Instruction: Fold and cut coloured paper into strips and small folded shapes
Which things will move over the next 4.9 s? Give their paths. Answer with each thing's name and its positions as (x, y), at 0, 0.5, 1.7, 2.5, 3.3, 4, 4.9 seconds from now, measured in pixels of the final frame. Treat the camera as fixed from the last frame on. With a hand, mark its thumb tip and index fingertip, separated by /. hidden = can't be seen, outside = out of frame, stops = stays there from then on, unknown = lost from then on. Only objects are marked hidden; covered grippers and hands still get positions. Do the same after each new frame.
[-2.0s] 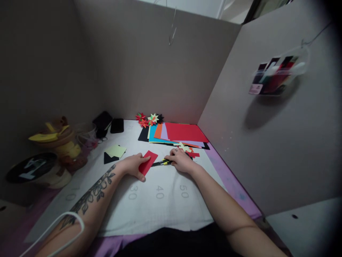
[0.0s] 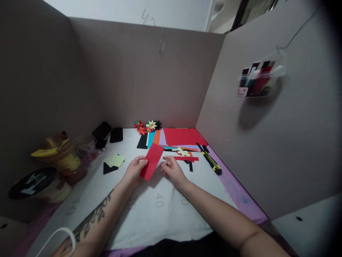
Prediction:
red paper strip: (152, 161) (158, 167) (156, 166) (159, 160) (159, 164) stops
left hand: (150, 160)/(147, 160) (153, 165)/(152, 167) (154, 168)/(151, 172) (151, 159)/(155, 163) (156, 167)/(155, 171) (155, 167)/(156, 170) (156, 167)/(153, 173)
right hand: (161, 165)/(163, 160) (164, 165)/(168, 168) (166, 169)/(160, 169) (164, 166)/(166, 169) (165, 162)/(167, 166) (166, 162)/(168, 166) (166, 164)/(169, 161)

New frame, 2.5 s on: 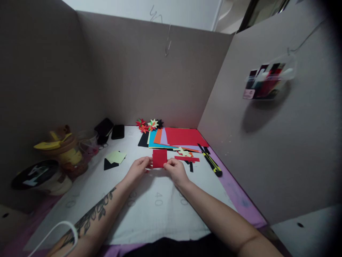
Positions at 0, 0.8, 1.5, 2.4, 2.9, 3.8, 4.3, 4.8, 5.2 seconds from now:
red paper strip: (160, 158) (159, 162) (160, 163) (160, 165) (161, 168) (159, 171) stops
left hand: (152, 157)/(155, 161) (157, 165)/(156, 169) (156, 165)/(156, 169) (157, 165)/(154, 172) (157, 168)/(153, 173) stops
right hand: (164, 165)/(167, 168) (165, 161)/(168, 165) (167, 161)/(169, 165) (166, 163)/(170, 160) (167, 164)/(169, 161) (165, 169)/(158, 158) stops

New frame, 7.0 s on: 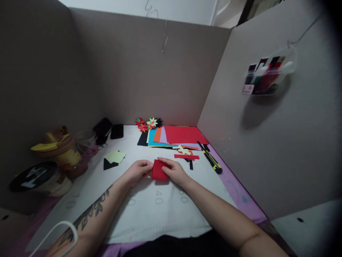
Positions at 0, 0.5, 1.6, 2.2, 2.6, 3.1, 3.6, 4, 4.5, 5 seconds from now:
right hand: (163, 168)/(157, 158) (163, 167)/(162, 152) (165, 162)/(168, 165) (165, 161)/(170, 164) (166, 161)/(169, 160) (164, 163)/(167, 159) (164, 164)/(165, 160) (165, 162)/(167, 165) stops

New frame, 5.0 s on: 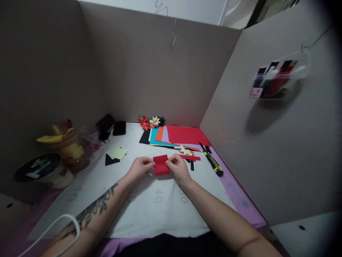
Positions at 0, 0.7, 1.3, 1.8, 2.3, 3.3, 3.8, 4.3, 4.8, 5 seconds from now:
right hand: (167, 161)/(170, 163) (167, 160)/(170, 158) (167, 162)/(170, 159) (166, 162)/(168, 163) (167, 161)/(169, 164) (167, 160)/(168, 160) (168, 159)/(169, 162) (167, 161)/(170, 156) (165, 159)/(168, 156) (167, 157)/(171, 154)

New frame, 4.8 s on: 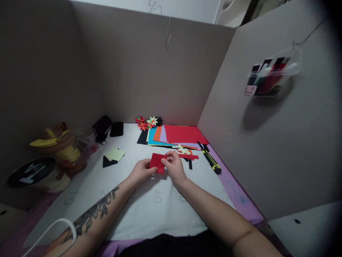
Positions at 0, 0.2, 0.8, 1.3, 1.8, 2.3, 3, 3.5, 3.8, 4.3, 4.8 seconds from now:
red paper strip: (157, 163) (159, 161) (156, 157) (154, 154) (104, 135) (103, 136) (140, 146) (144, 154) stops
pale green paper square: (116, 155) (116, 155) (116, 155) (116, 155) (116, 155) (117, 154) (145, 151) (145, 159) stops
left hand: (158, 169)/(158, 166) (159, 168)/(156, 168) (156, 164)/(153, 163) (153, 163)/(150, 163) (110, 143)/(106, 146) (107, 144)/(106, 147) (142, 157)/(143, 155) (139, 162)/(139, 161) (137, 159)/(138, 160) (139, 160)/(139, 163) (138, 159)/(140, 161)
right hand: (163, 159)/(166, 156) (165, 157)/(169, 154) (155, 165)/(159, 152) (160, 162)/(165, 151) (121, 157)/(122, 151) (125, 154)/(128, 152) (149, 155)/(151, 152) (150, 160)/(148, 156) (148, 157)/(147, 157) stops

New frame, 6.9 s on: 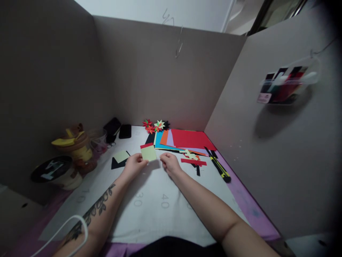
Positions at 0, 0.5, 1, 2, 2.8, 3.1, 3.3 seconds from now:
red paper strip: (147, 146) (157, 144) (150, 152) (156, 159) (162, 160) (156, 165) (154, 164)
pale green paper square: (149, 153) (157, 151) (152, 160) (156, 168) (127, 157) stops
left hand: (148, 162)/(146, 161) (147, 162)/(145, 160) (149, 159)/(147, 160) (153, 166)/(152, 166) (129, 153)/(127, 149) (154, 165)/(152, 163) (152, 163)/(150, 162)
right hand: (160, 157)/(162, 159) (159, 157)/(162, 161) (154, 164)/(156, 165) (161, 159)/(162, 161) (166, 153)/(168, 156) (161, 156)/(161, 161) (157, 160)/(158, 163)

